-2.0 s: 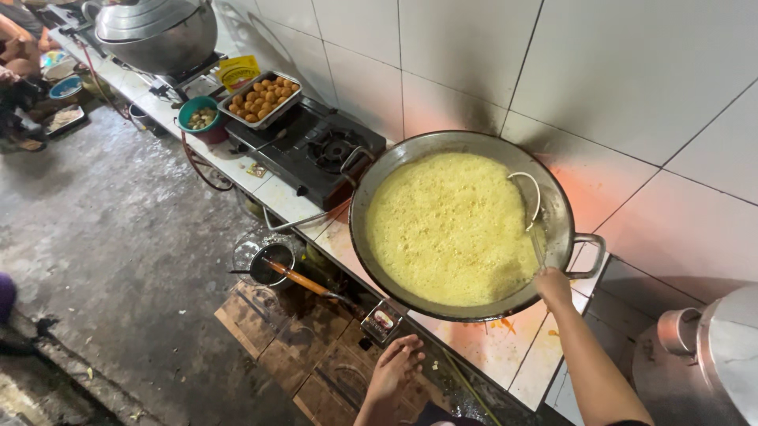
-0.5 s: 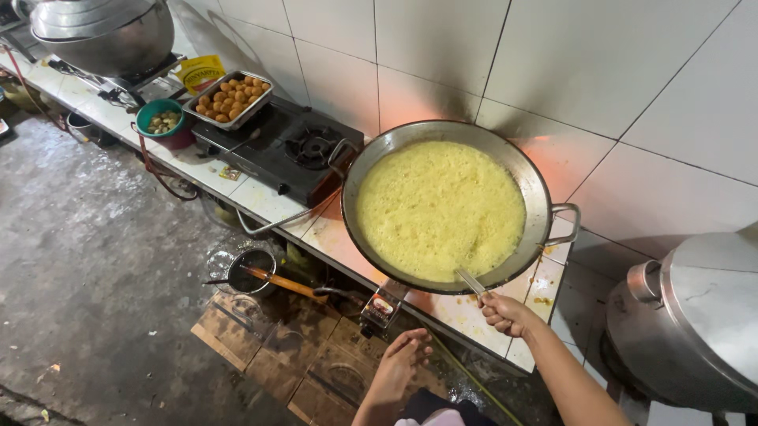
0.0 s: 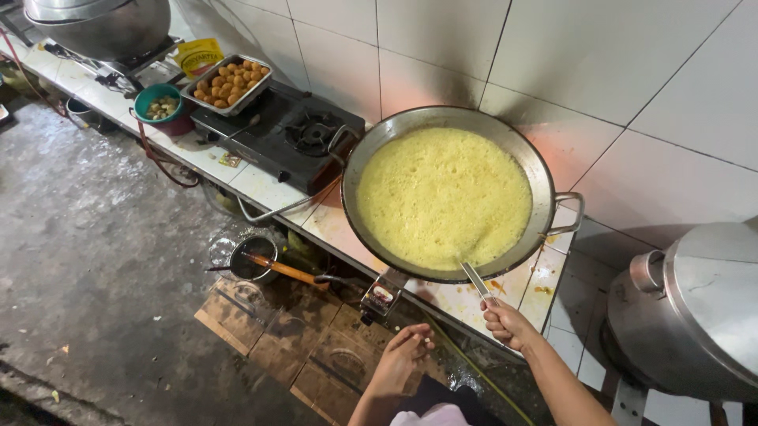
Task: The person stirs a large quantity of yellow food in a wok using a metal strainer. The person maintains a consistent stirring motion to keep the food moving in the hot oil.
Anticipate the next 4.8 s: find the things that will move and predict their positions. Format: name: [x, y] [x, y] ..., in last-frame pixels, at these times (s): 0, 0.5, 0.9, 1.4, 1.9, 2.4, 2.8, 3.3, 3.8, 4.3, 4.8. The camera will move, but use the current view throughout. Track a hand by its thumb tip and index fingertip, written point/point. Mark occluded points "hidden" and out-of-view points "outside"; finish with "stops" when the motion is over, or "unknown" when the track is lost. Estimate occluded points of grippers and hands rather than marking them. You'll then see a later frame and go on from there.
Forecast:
long-handled metal mesh strainer: [467, 267] [466, 247] [458, 246] [447, 250] [439, 241] [443, 242] [447, 260] [419, 244] [412, 217] [413, 206] [405, 165]
left hand: [416, 336]/[425, 328] [412, 339]/[421, 330] [415, 335]/[424, 327] [415, 336]/[425, 330] [414, 337]/[423, 331] [411, 337]/[421, 331] [419, 335]/[431, 330] [397, 337]/[407, 330] [399, 342]/[406, 334] [404, 348]/[411, 339] [395, 355]/[400, 344]
right hand: [487, 300]/[485, 308] [491, 309]/[490, 318] [492, 314]/[491, 323] [488, 315]/[488, 323] [504, 304]/[504, 305] [539, 303]/[533, 296] [540, 324]/[535, 315] [486, 304]/[484, 302] [468, 254]/[469, 252] [476, 231]/[475, 233] [467, 191]/[464, 184]

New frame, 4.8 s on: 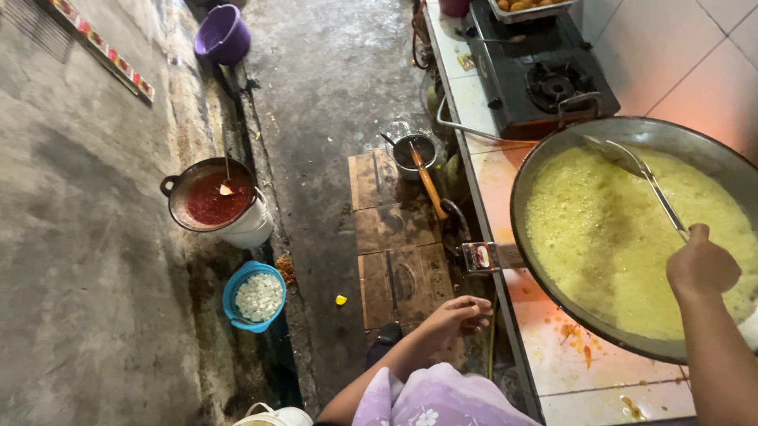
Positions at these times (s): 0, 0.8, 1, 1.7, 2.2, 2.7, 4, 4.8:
long-handled metal mesh strainer: [644, 173] [615, 204] [614, 217] [666, 290] [615, 290] [592, 251] [718, 242] [752, 297]
left hand: [476, 306]/[487, 304] [478, 309]/[488, 308] [485, 308]/[495, 310] [514, 322]/[527, 327] [507, 315]/[519, 322] [482, 295]/[495, 301] [504, 291]/[514, 292] [504, 287]/[516, 289]
right hand: [692, 250]/[695, 241] [660, 260]/[645, 251] [658, 274]/[645, 267] [739, 410]/[717, 370] [664, 416]/[652, 372] [591, 345]/[596, 314] [727, 318]/[730, 310] [750, 362]/[750, 353]

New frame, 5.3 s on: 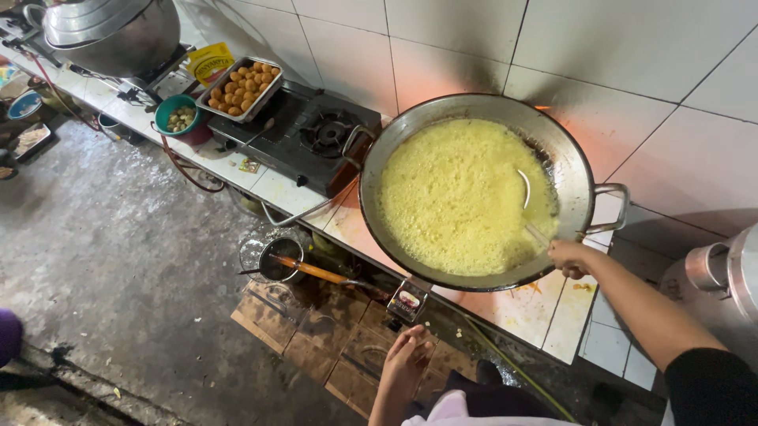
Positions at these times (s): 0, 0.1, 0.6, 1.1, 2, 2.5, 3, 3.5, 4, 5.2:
long-handled metal mesh strainer: [526, 213] [523, 216] [502, 255] [478, 263] [480, 259] [474, 253] [467, 246] [461, 250] [462, 256] [451, 258]
left hand: [411, 339]/[418, 329] [411, 339]/[418, 329] [410, 342]/[418, 333] [413, 343]/[421, 333] [416, 349]/[426, 340] [420, 352]/[428, 343] [421, 353]/[430, 345] [421, 355]/[430, 347] [423, 359]/[431, 350] [412, 362]/[422, 352]
right hand: [545, 252]/[544, 254] [539, 256]/[540, 258] [517, 275]/[519, 277] [498, 288]/[501, 293] [512, 317]/[515, 325] [512, 319]/[516, 328] [519, 309]/[526, 317] [520, 313]/[531, 318] [530, 328]/[543, 329] [525, 322]/[522, 311]

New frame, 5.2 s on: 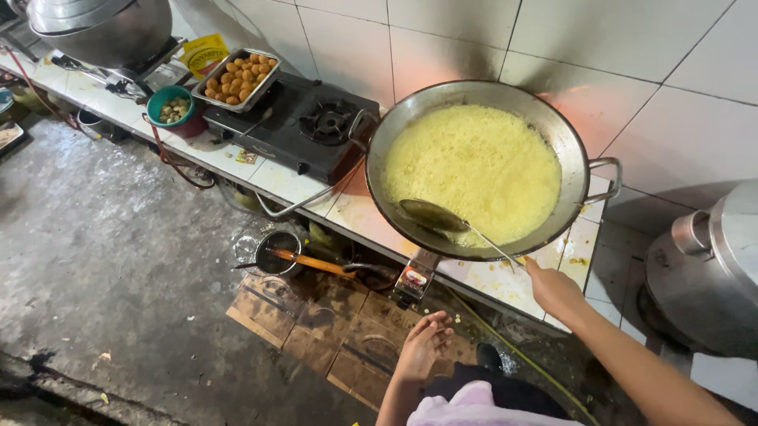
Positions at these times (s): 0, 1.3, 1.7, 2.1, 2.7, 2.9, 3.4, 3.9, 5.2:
long-handled metal mesh strainer: [463, 225] [480, 157] [452, 130] [446, 140] [460, 167] [469, 175] [497, 202] [522, 217] [485, 208]
left hand: [432, 324]/[442, 314] [431, 317]/[435, 308] [428, 318]/[432, 308] [425, 323]/[428, 313] [427, 316]/[431, 308] [425, 311]/[431, 304] [434, 308]/[444, 302] [437, 320]/[448, 315] [437, 310]/[446, 303]
right hand: [538, 278]/[533, 269] [551, 184]/[544, 183] [519, 153]/[515, 150] [508, 160]/[498, 155] [514, 199]/[502, 193] [525, 215]/[515, 209] [560, 264]/[548, 247] [562, 302]/[562, 293] [516, 257]/[515, 258]

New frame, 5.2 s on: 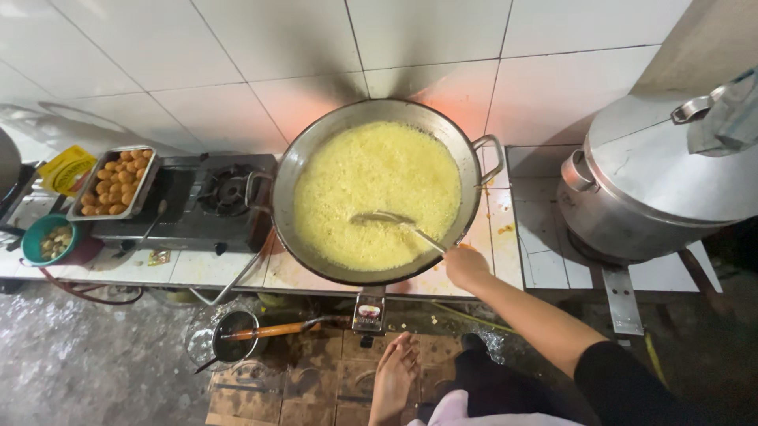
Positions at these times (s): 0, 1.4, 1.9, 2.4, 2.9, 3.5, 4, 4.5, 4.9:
long-handled metal mesh strainer: [406, 224] [455, 173] [447, 189] [439, 214] [445, 247] [442, 237] [447, 220] [438, 233] [424, 234]
left hand: [398, 348]/[405, 335] [429, 342]/[429, 329] [425, 347]/[425, 334] [421, 358]/[421, 344] [427, 362]/[427, 347] [433, 352]/[434, 339] [436, 346]/[438, 332] stops
right hand: [451, 260]/[452, 260] [487, 209]/[487, 215] [478, 225]/[484, 226] [458, 244]/[462, 241] [461, 258]/[469, 256] [486, 272]/[486, 270] [499, 277]/[498, 272] [504, 280]/[499, 277] [496, 270]/[493, 272]

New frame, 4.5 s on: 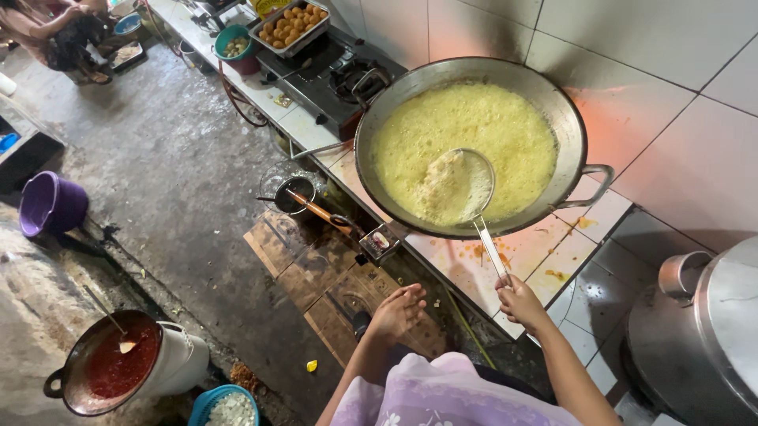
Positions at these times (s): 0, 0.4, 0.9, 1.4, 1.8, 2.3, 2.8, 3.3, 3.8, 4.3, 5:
long-handled metal mesh strainer: [475, 214] [464, 208] [450, 206] [443, 197] [434, 204] [467, 189] [438, 194] [448, 191] [494, 173] [445, 157] [491, 186]
left hand: [406, 292]/[417, 287] [403, 293]/[414, 289] [404, 295]/[414, 290] [403, 295]/[413, 290] [398, 296]/[408, 290] [386, 297]/[394, 290] [380, 296]/[389, 289] [373, 298]/[382, 291] [381, 299]/[391, 292] [371, 304]/[379, 296] [391, 291]/[403, 284]
right hand: [499, 294]/[497, 289] [500, 282]/[498, 283] [501, 280]/[500, 279] [496, 276]/[495, 274] [480, 274]/[478, 273] [506, 252]/[505, 252] [477, 256]/[475, 256] [488, 247]/[489, 244] [531, 231]/[531, 234] [493, 208]/[496, 204] [551, 246]/[551, 240]

